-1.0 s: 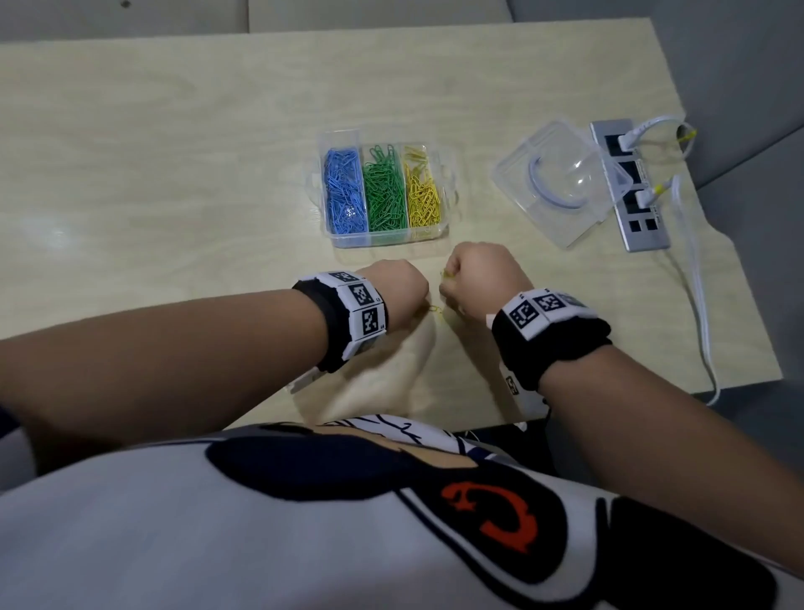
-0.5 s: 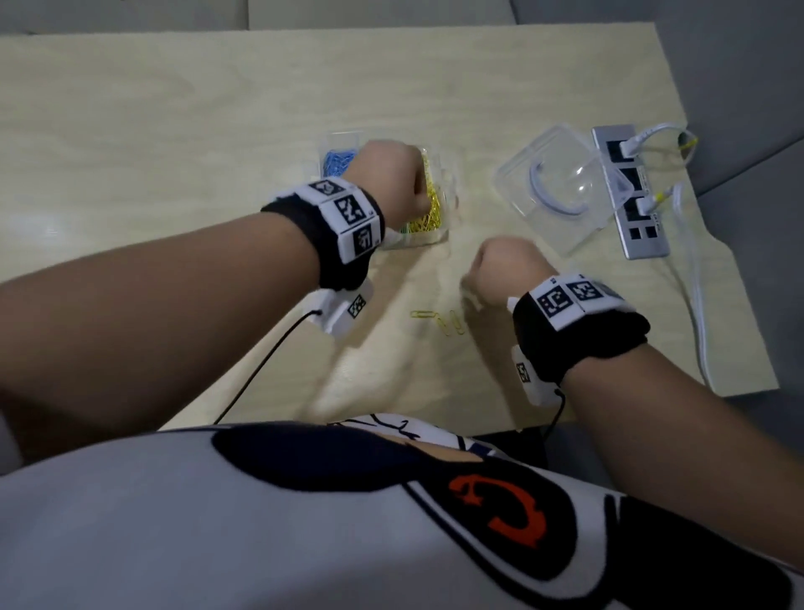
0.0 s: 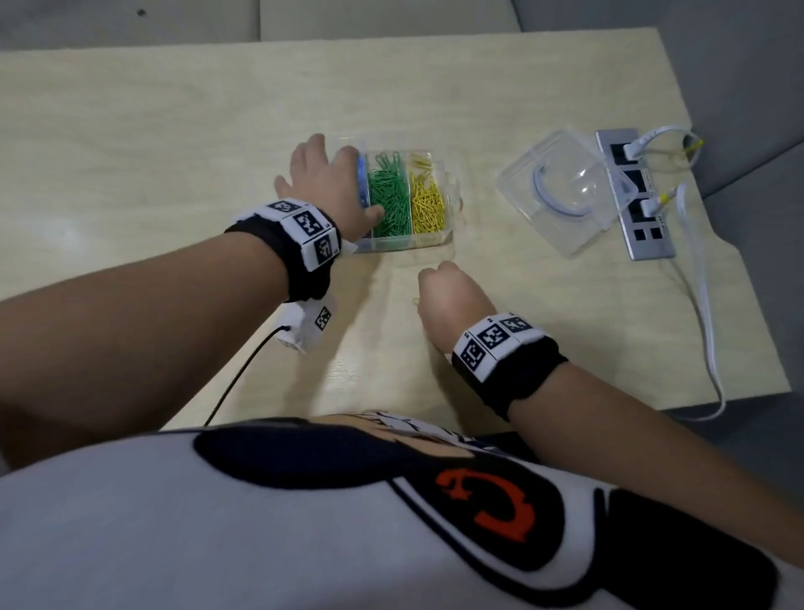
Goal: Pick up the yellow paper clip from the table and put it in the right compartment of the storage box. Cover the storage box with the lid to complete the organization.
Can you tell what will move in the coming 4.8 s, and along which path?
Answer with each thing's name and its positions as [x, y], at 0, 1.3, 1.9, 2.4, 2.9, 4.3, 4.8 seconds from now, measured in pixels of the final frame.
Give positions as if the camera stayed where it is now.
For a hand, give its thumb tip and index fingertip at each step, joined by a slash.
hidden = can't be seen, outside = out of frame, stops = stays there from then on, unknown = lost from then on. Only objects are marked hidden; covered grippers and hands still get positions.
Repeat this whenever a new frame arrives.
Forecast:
clear storage box of colored paper clips: [391, 197] [381, 202] [397, 232] [396, 246] [397, 245] [395, 249] [394, 255]
left hand: [378, 206]/[349, 155] [367, 227]/[309, 164] [381, 260]/[333, 194] [399, 288]/[395, 247] [398, 287]/[389, 223] [361, 214]/[349, 189] [358, 211]/[352, 193]
right hand: [429, 295]/[428, 287] [448, 321]/[461, 323] [448, 267]/[454, 272] [412, 289]/[441, 228] [413, 290]/[443, 229] [412, 297]/[442, 244] [422, 268]/[448, 226]

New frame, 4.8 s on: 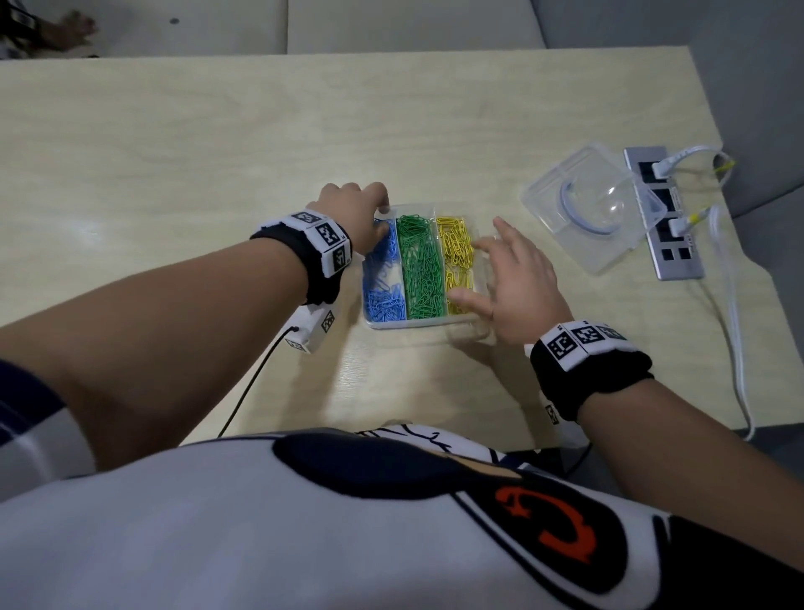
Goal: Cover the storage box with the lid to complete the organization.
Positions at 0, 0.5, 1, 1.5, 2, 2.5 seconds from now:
clear storage box of colored paper clips: [420, 268] [420, 269] [452, 268] [468, 270] stops
clear plastic lid with handle: [590, 208] [566, 233] [572, 224] [470, 260] stops
left hand: [385, 223]/[380, 205] [366, 220]/[369, 208] [386, 218]/[392, 202] [405, 215]/[410, 212] [424, 242]/[409, 230] [409, 239]/[402, 235]
right hand: [449, 283]/[475, 241] [536, 267]/[566, 244] [531, 242]/[561, 228] [470, 315]/[469, 274] [517, 268]/[552, 252] [525, 278]/[529, 281]

